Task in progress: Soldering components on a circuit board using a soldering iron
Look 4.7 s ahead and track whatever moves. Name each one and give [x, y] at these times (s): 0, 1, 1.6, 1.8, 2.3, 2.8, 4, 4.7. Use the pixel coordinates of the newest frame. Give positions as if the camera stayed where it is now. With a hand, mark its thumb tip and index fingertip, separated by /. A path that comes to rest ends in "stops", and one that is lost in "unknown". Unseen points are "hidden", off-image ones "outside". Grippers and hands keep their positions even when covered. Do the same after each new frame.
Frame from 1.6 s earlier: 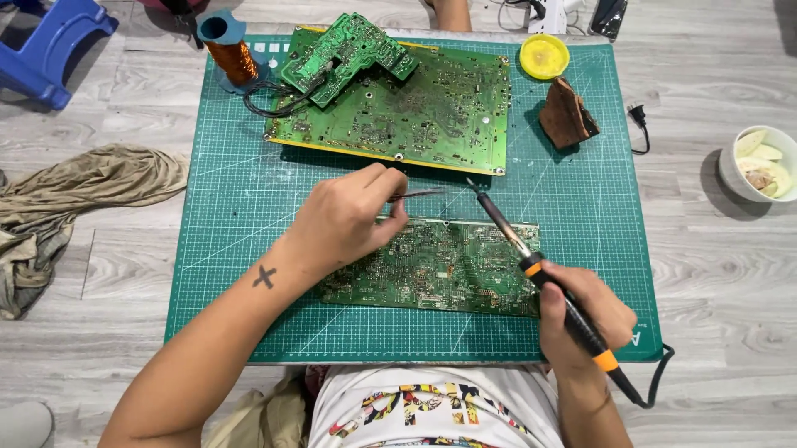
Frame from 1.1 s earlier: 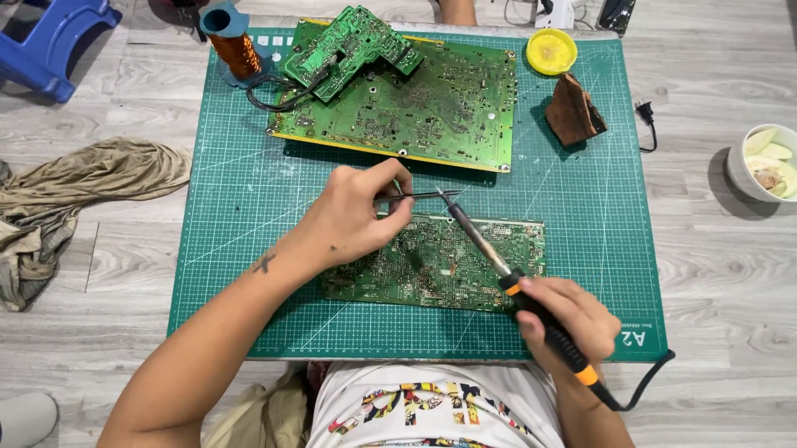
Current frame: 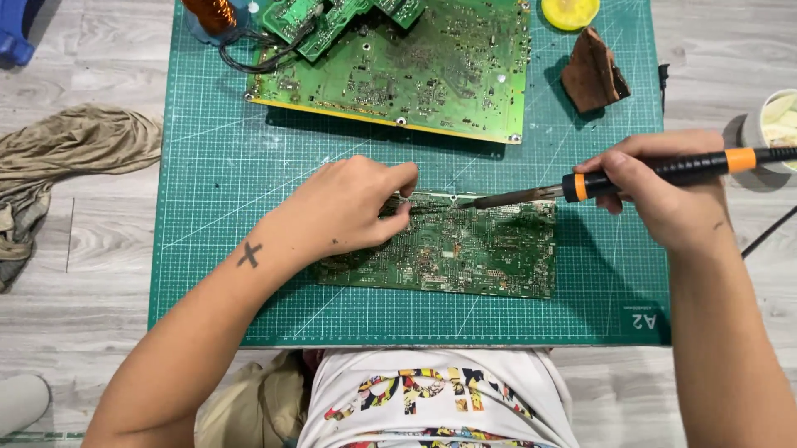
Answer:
black and orange soldering iron: [604, 182] [598, 159] [586, 159] [588, 160] [581, 162] [581, 162] [589, 156] [590, 156]
metal tweezers: [413, 210] [412, 210] [413, 205] [407, 204] [413, 210] [406, 204] [412, 194] [409, 195]
left hand: [397, 206]/[394, 193] [398, 210]/[394, 202] [397, 206]/[391, 198] [391, 202]/[382, 194] [402, 206]/[402, 208] [397, 203]/[399, 198] [401, 192]/[393, 184] [401, 192]/[390, 183]
right hand: [607, 159]/[591, 167] [601, 132]/[582, 143] [597, 134]/[578, 144] [601, 136]/[580, 146] [587, 134]/[576, 150] [589, 138]/[571, 148] [602, 137]/[582, 142] [602, 139]/[584, 143]

